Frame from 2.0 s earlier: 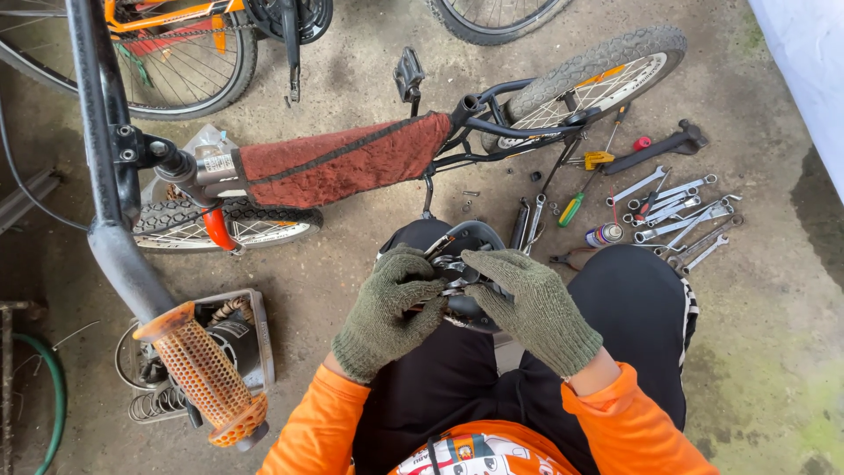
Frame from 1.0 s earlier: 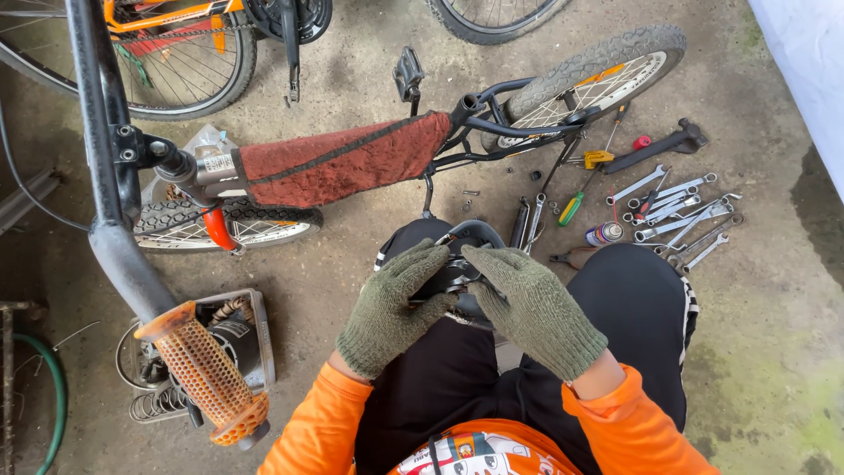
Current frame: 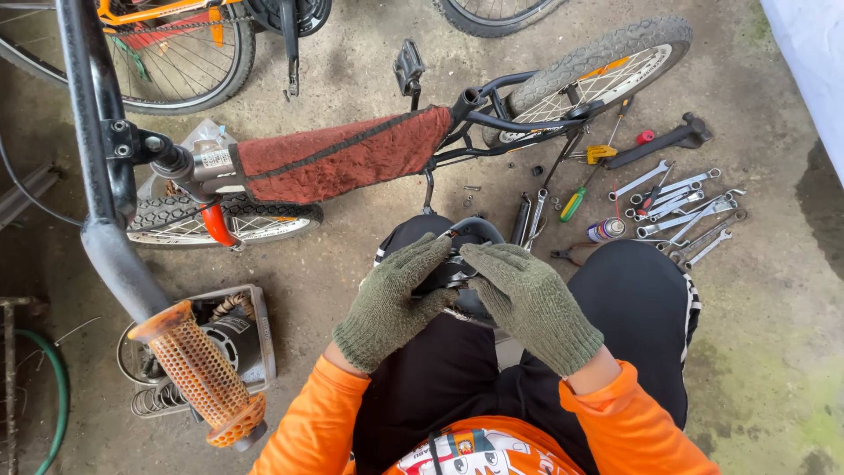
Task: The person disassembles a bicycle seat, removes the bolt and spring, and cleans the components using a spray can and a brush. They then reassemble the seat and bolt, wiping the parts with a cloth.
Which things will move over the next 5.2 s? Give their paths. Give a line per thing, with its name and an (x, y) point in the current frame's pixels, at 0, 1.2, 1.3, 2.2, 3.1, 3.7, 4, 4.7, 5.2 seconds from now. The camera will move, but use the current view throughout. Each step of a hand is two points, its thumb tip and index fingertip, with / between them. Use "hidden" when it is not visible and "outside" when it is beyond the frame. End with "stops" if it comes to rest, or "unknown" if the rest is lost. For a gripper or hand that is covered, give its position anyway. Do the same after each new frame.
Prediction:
left hand: (462, 315)/(452, 244) (446, 298)/(448, 245) stops
right hand: (478, 287)/(464, 250) (481, 281)/(468, 253) (480, 280)/(469, 251) (469, 272)/(469, 235) (489, 282)/(496, 235) (485, 294)/(469, 277) (478, 288)/(464, 272) (481, 281)/(467, 265) (478, 287)/(461, 266)

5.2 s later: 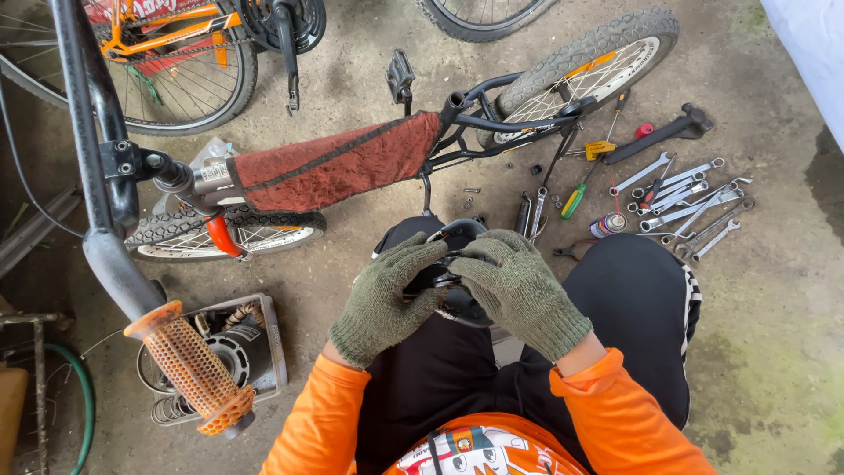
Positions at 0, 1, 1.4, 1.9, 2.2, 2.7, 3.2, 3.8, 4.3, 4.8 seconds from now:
left hand: (440, 296)/(442, 249) (439, 291)/(445, 244) (445, 303)/(448, 251) (444, 303)/(447, 251) (443, 299)/(442, 248) (443, 294)/(441, 247) (446, 295)/(446, 249) (443, 296)/(441, 249) (443, 294)/(443, 247) (431, 273)/(441, 237)
right hand: (470, 285)/(453, 265) (448, 302)/(448, 244) (452, 303)/(450, 252) (446, 299)/(449, 252) (446, 295)/(449, 251) (452, 289)/(461, 244) (456, 281)/(452, 261) (468, 288)/(455, 271) (447, 291)/(457, 243) (447, 286)/(454, 263)

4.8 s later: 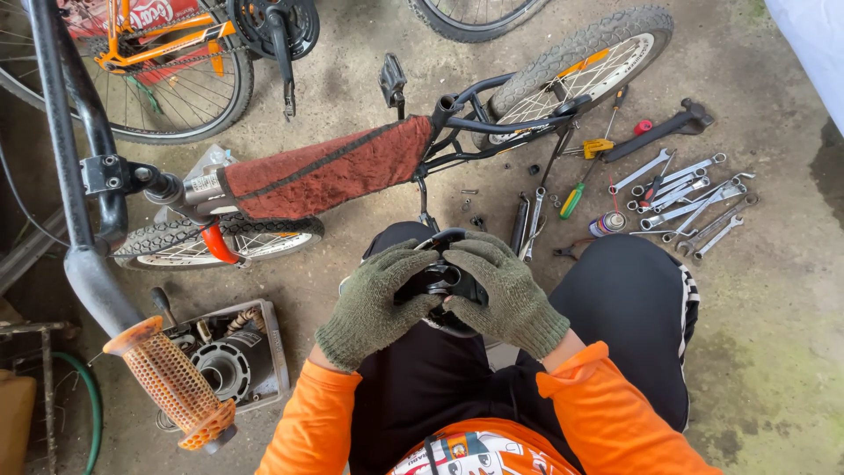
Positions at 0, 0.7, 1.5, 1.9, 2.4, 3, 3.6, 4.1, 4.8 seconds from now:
left hand: (424, 277)/(433, 240) (435, 307)/(439, 259) (435, 305)/(438, 257) (434, 305)/(437, 260) (443, 304)/(436, 255) (445, 296)/(432, 226) (418, 313)/(409, 251) (428, 310)/(422, 243) (422, 311)/(420, 253)
right hand: (441, 289)/(446, 266) (442, 299)/(446, 255) (444, 294)/(450, 251) (441, 299)/(448, 253) (439, 298)/(447, 255) (448, 289)/(444, 262) (455, 288)/(448, 253) (442, 297)/(433, 255) (446, 297)/(457, 235)

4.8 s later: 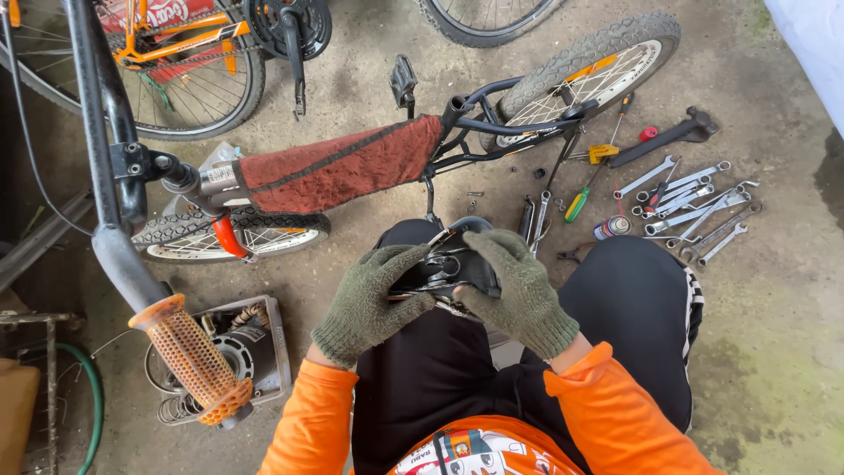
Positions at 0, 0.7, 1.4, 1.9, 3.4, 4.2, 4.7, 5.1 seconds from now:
black bicycle saddle with white trim: (446, 270) (455, 270) (462, 267) (467, 249) (514, 183) (512, 132) (505, 108) (499, 105)
left hand: (427, 307)/(427, 251) (436, 300)/(434, 251) (437, 266)/(442, 239) (401, 244)/(384, 209) (379, 228)/(387, 201) (406, 199)/(426, 187) (437, 175)/(445, 170) (465, 142)/(461, 143)
right hand: (451, 295)/(463, 234) (472, 272)/(492, 223) (482, 242)/(495, 215) (510, 248)/(494, 224) (546, 210)/(555, 180) (521, 155)/(553, 139) (506, 148)/(547, 131) (502, 147)/(545, 130)

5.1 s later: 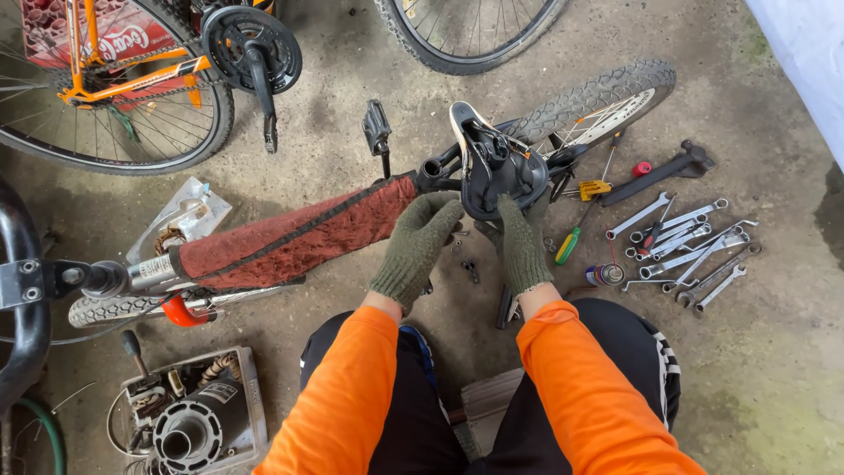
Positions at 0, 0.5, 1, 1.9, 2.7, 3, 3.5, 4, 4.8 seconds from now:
left hand: (458, 204)/(455, 200) (462, 214)/(464, 206) (480, 225)/(480, 215) (485, 230)/(481, 218) (498, 291)/(497, 254) (481, 280)/(480, 249) (539, 269)/(543, 231) (582, 252)/(590, 229) (573, 273)/(581, 247)
right hand: (498, 200)/(544, 179) (507, 206)/(509, 182) (474, 199)/(489, 190) (501, 205)/(484, 208) (520, 273)/(528, 249) (579, 286)/(594, 246) (597, 286)/(607, 246) (537, 288)/(538, 284) (504, 296)/(502, 286)

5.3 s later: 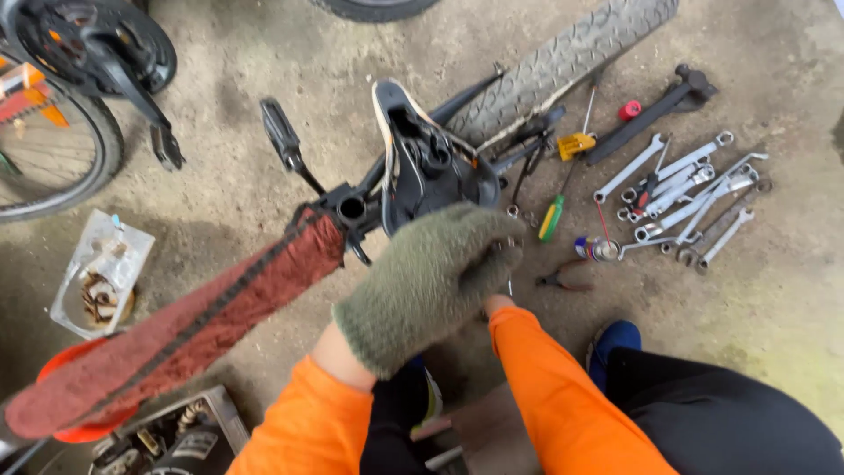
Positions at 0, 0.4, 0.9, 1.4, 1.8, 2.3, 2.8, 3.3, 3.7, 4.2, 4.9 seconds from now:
small metal bolt with clamp washer: hidden (504, 215) (587, 216) (589, 235) (585, 234) (577, 244) (579, 246) (581, 248) (579, 247) stops
left hand: (506, 261)/(518, 240) (505, 223)/(502, 201) (591, 246)/(591, 213) (571, 244)/(576, 219) (571, 240)/(567, 214) (551, 256)/(551, 234) (558, 258)/(560, 234) (559, 258)/(559, 243) (560, 255)/(554, 243) (560, 253)/(555, 241) (559, 251)/(559, 234)
right hand: (463, 242)/(457, 226) (489, 234)/(502, 237) (574, 254)/(589, 216) (624, 240)/(619, 194) (596, 244)/(588, 212) (589, 254)/(582, 223) (595, 249)/(589, 215) (603, 241)/(591, 214) (606, 237)/(590, 215) (592, 252)/(584, 214) (602, 245)/(586, 212)

